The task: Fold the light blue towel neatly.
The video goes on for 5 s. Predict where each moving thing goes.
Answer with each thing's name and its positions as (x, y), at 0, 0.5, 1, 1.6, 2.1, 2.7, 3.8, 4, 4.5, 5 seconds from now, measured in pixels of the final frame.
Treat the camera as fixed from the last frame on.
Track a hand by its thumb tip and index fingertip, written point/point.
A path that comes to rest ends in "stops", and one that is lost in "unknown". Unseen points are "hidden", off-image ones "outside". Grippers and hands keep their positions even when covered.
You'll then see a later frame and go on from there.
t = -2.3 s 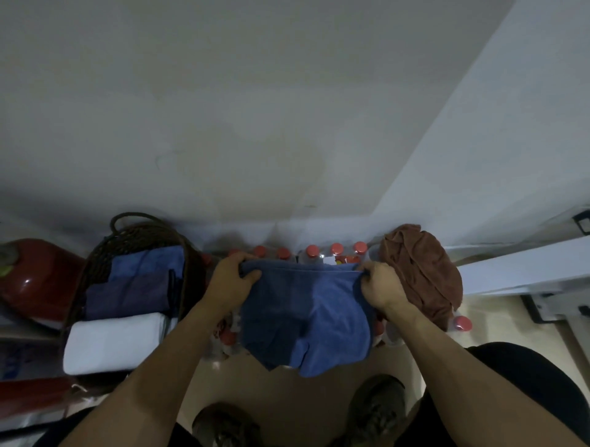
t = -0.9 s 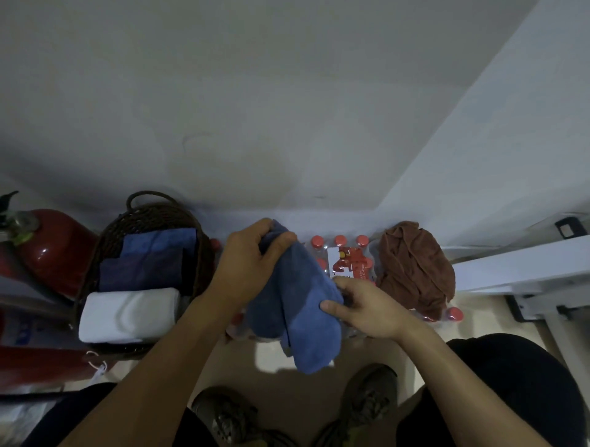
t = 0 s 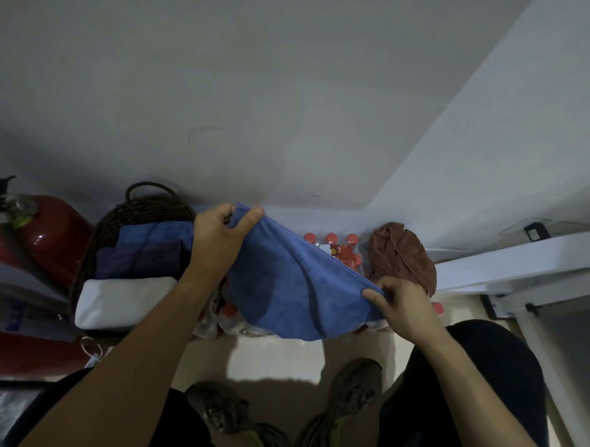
light blue towel: (295, 284) (304, 275) (327, 293) (301, 286) (293, 285) (279, 297) (298, 281) (297, 280) (295, 282) (300, 283)
left hand: (256, 207)/(230, 232) (243, 206)/(231, 229) (260, 257)/(256, 268) (246, 248)/(242, 252) (252, 235)/(248, 251) (250, 346)/(239, 351) (263, 264)/(254, 244) (264, 264)/(254, 244) (271, 263)/(256, 241) (244, 308)/(242, 325)
right hand: (363, 289)/(374, 301) (396, 267)/(396, 267) (414, 260)/(411, 263) (359, 242)/(355, 244) (257, 243)/(261, 244) (248, 235)/(252, 239) (338, 255)/(349, 249) (339, 244)/(339, 240) (339, 235)/(346, 237) (368, 280)/(369, 286)

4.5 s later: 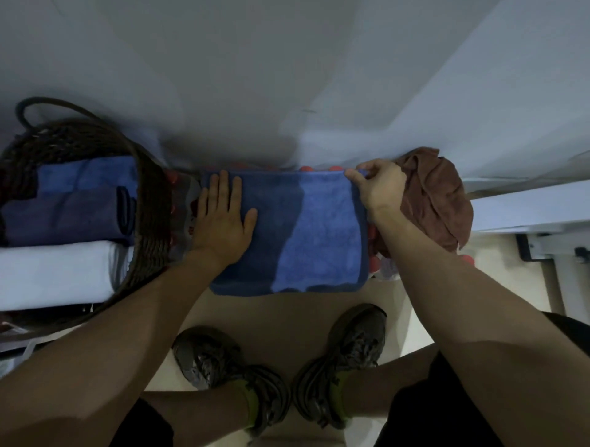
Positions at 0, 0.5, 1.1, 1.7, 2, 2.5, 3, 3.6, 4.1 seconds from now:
light blue towel: (286, 232) (287, 242) (286, 237) (287, 243) (287, 251) (288, 264) (292, 262) (296, 264) (280, 251)
left hand: (253, 210)/(233, 180) (214, 274)/(213, 295) (220, 283)/(219, 299) (225, 291)/(223, 300) (214, 289)/(208, 294) (206, 313)/(212, 309) (196, 316)/(200, 289) (205, 276)/(203, 284) (203, 217)/(198, 229)
right hand: (347, 170)/(356, 172) (380, 235)/(382, 244) (347, 288)/(352, 293) (350, 283)/(354, 297) (364, 286)/(367, 299) (369, 306)/(368, 303) (381, 326)/(372, 286) (382, 310)/(386, 319) (360, 225)/(356, 226)

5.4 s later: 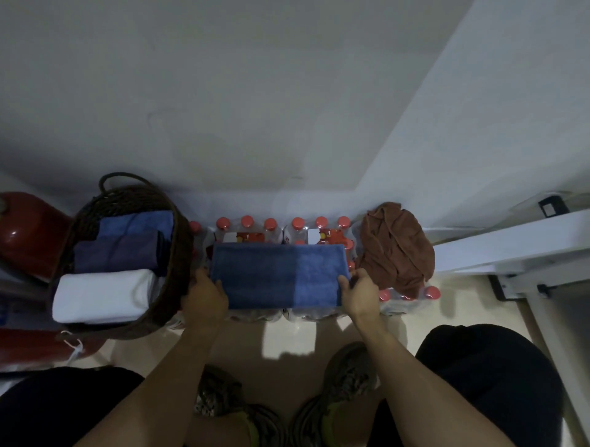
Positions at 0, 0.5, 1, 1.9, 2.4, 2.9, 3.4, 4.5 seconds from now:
light blue towel: (279, 276) (284, 279) (284, 278) (310, 278) (268, 280) (275, 279) (289, 268) (352, 290)
left hand: (218, 281)/(207, 280) (254, 279)/(245, 254) (255, 278)/(245, 253) (277, 281)/(269, 252) (248, 266)/(246, 273) (251, 283)/(247, 278) (285, 276)/(279, 268) (336, 258)/(340, 250)
right hand: (340, 275)/(347, 282) (333, 271)/(347, 283) (327, 268)/(337, 265) (371, 258)/(377, 257) (269, 253)/(283, 239) (246, 262)/(253, 255) (292, 278)/(296, 237) (361, 281)/(366, 280)

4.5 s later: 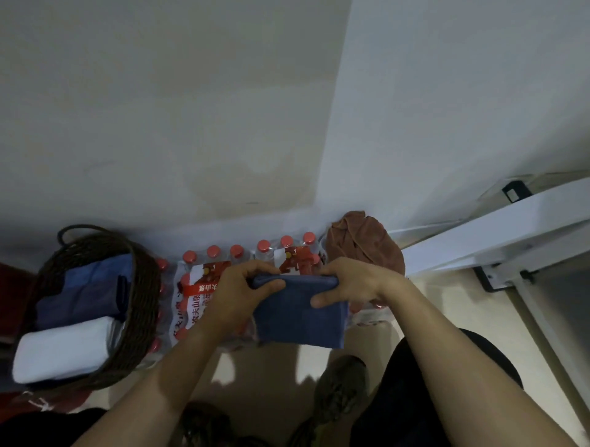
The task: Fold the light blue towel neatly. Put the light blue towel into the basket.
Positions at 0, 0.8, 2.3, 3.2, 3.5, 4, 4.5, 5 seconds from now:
light blue towel: (301, 311) (301, 283) (296, 301) (300, 304) (265, 323) (117, 276) (83, 264) (87, 266)
left hand: (282, 281)/(283, 272) (290, 326)/(287, 305) (275, 297)/(266, 301) (302, 282)/(287, 267) (262, 296)/(265, 282) (67, 258)/(69, 266) (71, 285)/(28, 279) (89, 300)/(54, 261)
right hand: (310, 301)/(318, 297) (315, 321)/(307, 292) (314, 282)/(330, 297) (308, 308)/(301, 253) (249, 340)/(245, 306) (127, 272)/(136, 265) (90, 252)/(93, 244) (100, 259)/(106, 246)

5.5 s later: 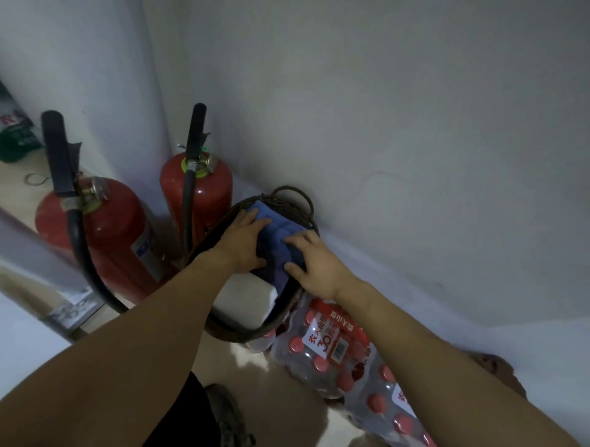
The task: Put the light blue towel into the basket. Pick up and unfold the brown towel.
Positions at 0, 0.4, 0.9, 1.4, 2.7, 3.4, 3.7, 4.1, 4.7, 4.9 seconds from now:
brown towel: (500, 371) (500, 371) (492, 416) (470, 424) outside outside outside (408, 445) (390, 414) (384, 398)
left hand: (265, 261)/(265, 216) (384, 321)/(391, 317) outside/(480, 435) (511, 440)/(492, 405) outside outside (429, 416)/(425, 431) (430, 384)/(422, 404) (368, 340)/(362, 361) (347, 330)/(345, 345)
right hand: (288, 263)/(287, 238) (447, 386)/(445, 388) outside/(496, 429) outside/(495, 417) outside/(475, 433) outside outside outside outside (469, 434)/(462, 424)

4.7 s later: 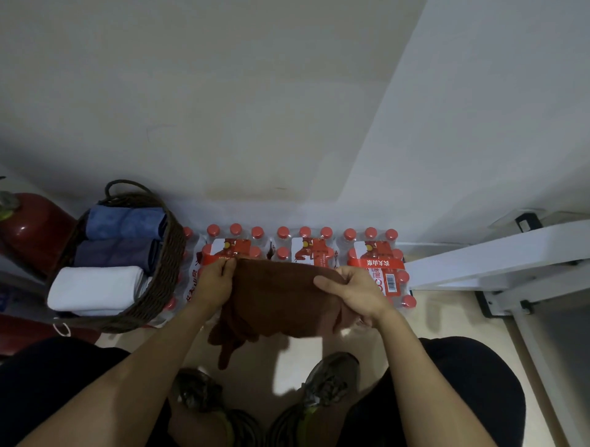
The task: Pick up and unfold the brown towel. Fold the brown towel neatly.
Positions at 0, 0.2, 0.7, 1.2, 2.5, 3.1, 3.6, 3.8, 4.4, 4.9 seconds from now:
brown towel: (279, 300) (278, 291) (267, 283) (263, 273) (265, 279) (267, 280) (266, 278) (268, 272) stops
left hand: (232, 259)/(236, 276) (222, 262)/(227, 274) (233, 240)/(227, 245) (219, 215)/(209, 233) (220, 310)/(211, 311) (209, 298)/(206, 307) (212, 274)/(206, 270) (228, 272)/(217, 242) (233, 323)/(224, 319) (229, 307)/(225, 308)
right hand: (314, 281)/(322, 285) (317, 275)/(322, 273) (324, 247)/(324, 248) (326, 238)/(328, 243) (297, 320)/(304, 324) (316, 309)/(316, 321) (323, 290)/(331, 291) (321, 266)/(330, 263) (276, 304)/(274, 296) (284, 301)/(276, 301)

